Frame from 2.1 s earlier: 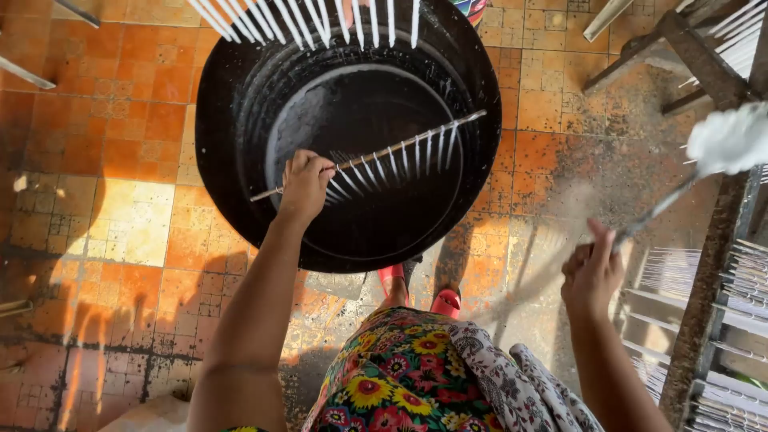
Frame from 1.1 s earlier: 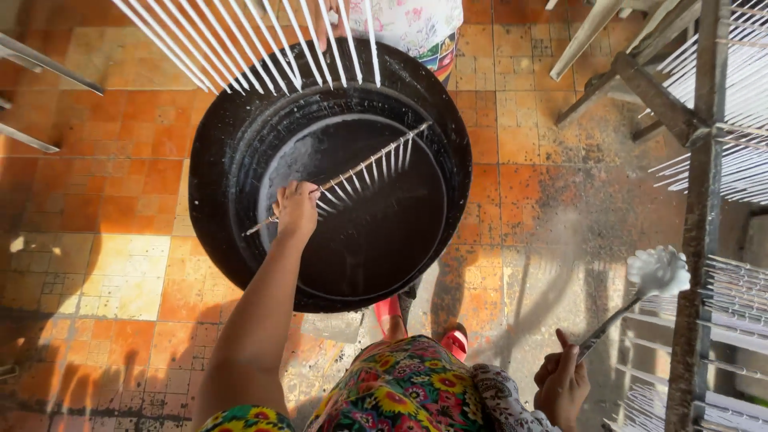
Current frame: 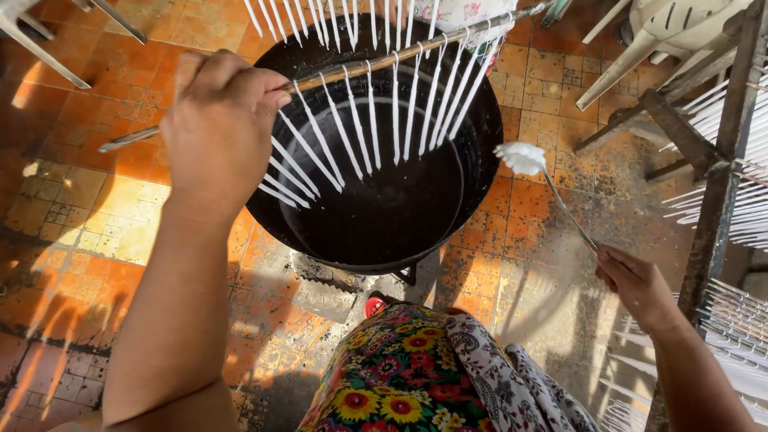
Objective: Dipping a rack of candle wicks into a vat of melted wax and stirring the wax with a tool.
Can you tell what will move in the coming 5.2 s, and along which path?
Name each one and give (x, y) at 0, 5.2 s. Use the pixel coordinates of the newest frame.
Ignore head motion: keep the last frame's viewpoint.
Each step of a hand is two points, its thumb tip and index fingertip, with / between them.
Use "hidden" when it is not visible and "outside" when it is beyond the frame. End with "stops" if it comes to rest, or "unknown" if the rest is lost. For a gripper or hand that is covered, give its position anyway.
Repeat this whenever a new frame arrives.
wax-coated metal ladle: (560, 204) (356, 238)
right hand: (603, 262)/(592, 255) (411, 278)/(401, 261)

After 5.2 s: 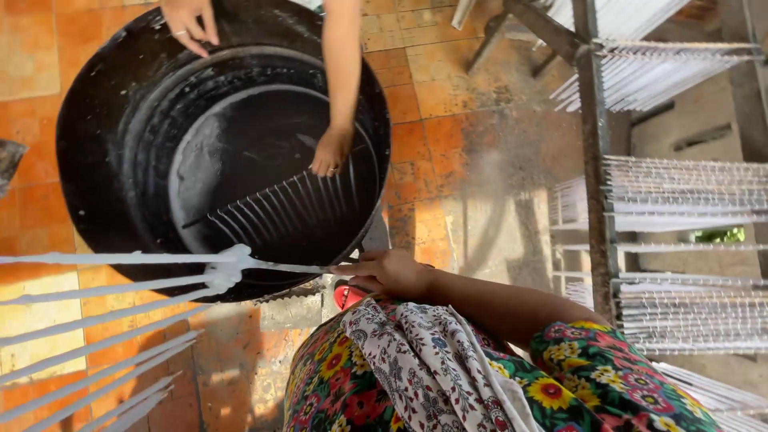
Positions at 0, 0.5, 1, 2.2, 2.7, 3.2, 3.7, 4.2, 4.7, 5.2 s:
wooden rod with hanging white candles: hidden hidden outside (263, 144) (284, 169) (289, 164) (272, 157) (234, 114) (187, 129) (88, 124)
wax-coated metal ladle: (276, 266) (308, 250) (366, 231) (462, 190) (422, 185) (436, 191) (444, 188) (484, 205) (520, 153) outside
right hand: (350, 280)/(332, 268) (370, 285)/(356, 268) (416, 280)/(391, 269) (473, 274)/(463, 272) (431, 268)/(427, 258) (431, 268)/(429, 261) (445, 268)/(442, 262) (482, 290)/(479, 283) (493, 237)/(483, 242) outside

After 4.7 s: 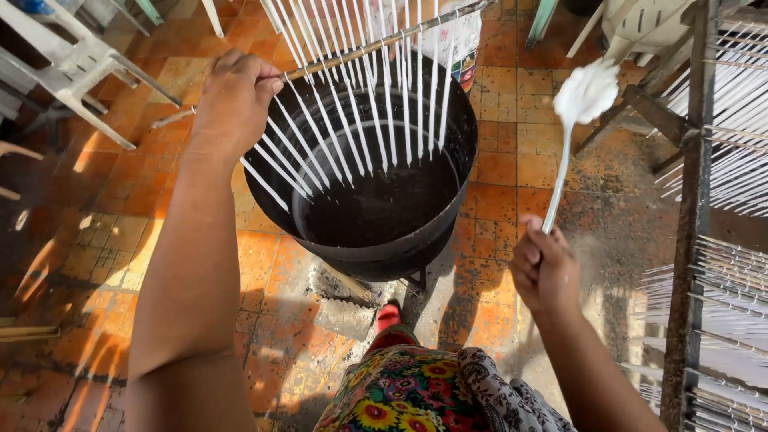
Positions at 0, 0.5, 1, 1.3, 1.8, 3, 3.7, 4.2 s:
wooden rod with hanging white candles: (342, 90) (307, 57) (266, 49) (255, 49) (253, 51) (298, 30) (303, 36) (314, 40)
wax-coated metal ladle: (565, 154) outside outside outside outside outside outside outside
left hand: (277, 80)/(277, 86) (229, 25)/(234, 29) (202, 20)/(205, 3) (173, 25)/(176, 13) (147, 23)/(152, 14) (304, 144)/(294, 94) (168, 108)/(172, 114) (105, 46)/(107, 29)
right hand: (531, 225)/(520, 224) outside outside outside outside outside outside outside

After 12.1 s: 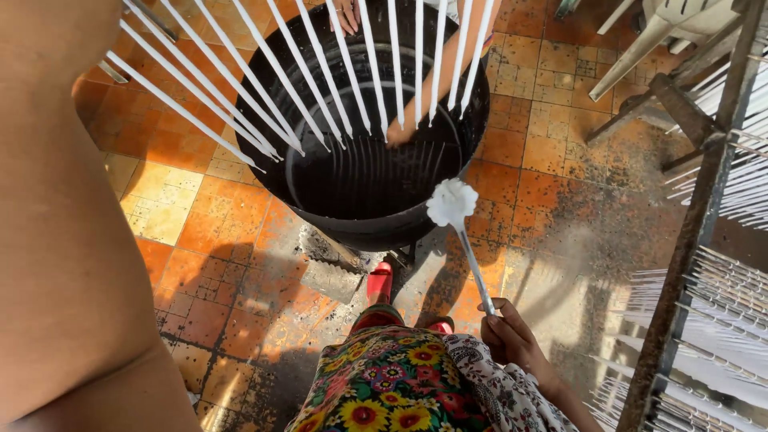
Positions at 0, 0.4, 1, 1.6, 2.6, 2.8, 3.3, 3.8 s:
wooden rod with hanging white candles: hidden (338, 62) (361, 88) (372, 140) (356, 119) (350, 96) (343, 79) (322, 50)
wax-coated metal ladle: (468, 250) (465, 232) (452, 201) (451, 198) (464, 193) (467, 195) (460, 216) (458, 217)
right hand: (490, 317)/(476, 316) (487, 294)/(472, 296) (474, 256)/(460, 259) (464, 253)/(452, 251) (468, 253)/(459, 247) (473, 257)/(465, 254) (479, 280)/(471, 276) (481, 281)/(472, 279)

